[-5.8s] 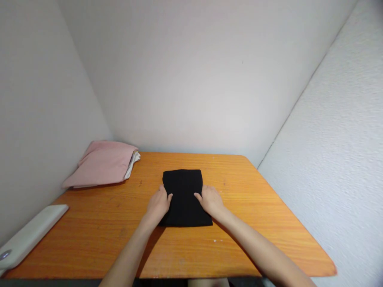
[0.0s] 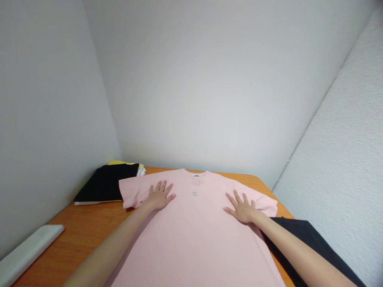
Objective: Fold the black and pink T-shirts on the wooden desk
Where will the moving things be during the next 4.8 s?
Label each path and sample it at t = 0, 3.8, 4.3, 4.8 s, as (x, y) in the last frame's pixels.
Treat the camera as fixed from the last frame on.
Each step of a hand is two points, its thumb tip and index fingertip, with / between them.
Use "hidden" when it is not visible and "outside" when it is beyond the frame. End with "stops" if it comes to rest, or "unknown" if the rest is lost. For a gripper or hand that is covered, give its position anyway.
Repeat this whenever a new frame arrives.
pink T-shirt: (194, 231) (184, 266) (184, 282) outside
right hand: (224, 208)/(227, 195) (196, 198)/(201, 187) outside outside

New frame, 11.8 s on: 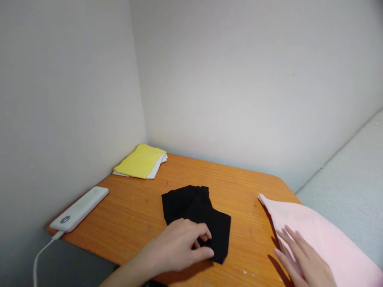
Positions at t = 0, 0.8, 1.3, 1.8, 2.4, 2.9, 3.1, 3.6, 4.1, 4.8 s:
black T-shirt with heart print: (196, 215) (240, 278) (239, 259) (226, 243) (209, 209) (211, 214) (219, 220) (198, 222) (199, 227) (200, 228)
left hand: (208, 243)/(206, 238) (212, 256)/(201, 244) (118, 233)/(119, 238) (166, 161)/(175, 160) (257, 286)/(253, 260) outside/(257, 285) (261, 285)/outside (172, 240)/(170, 253) (174, 252)/(176, 248) (178, 183)/(169, 181)

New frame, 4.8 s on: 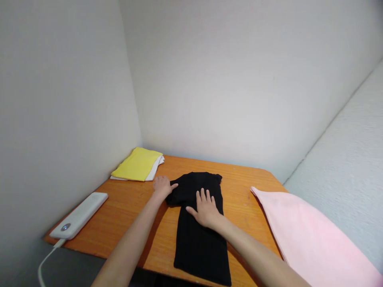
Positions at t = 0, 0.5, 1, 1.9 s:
black T-shirt with heart print: (201, 223) (201, 225) (201, 225) (206, 251)
left hand: (177, 183)/(168, 181) (193, 168)/(190, 175) (210, 206)/(208, 192) outside/(197, 284)
right hand: (188, 207)/(198, 192) (182, 220)/(194, 201) (221, 175)/(222, 176) outside

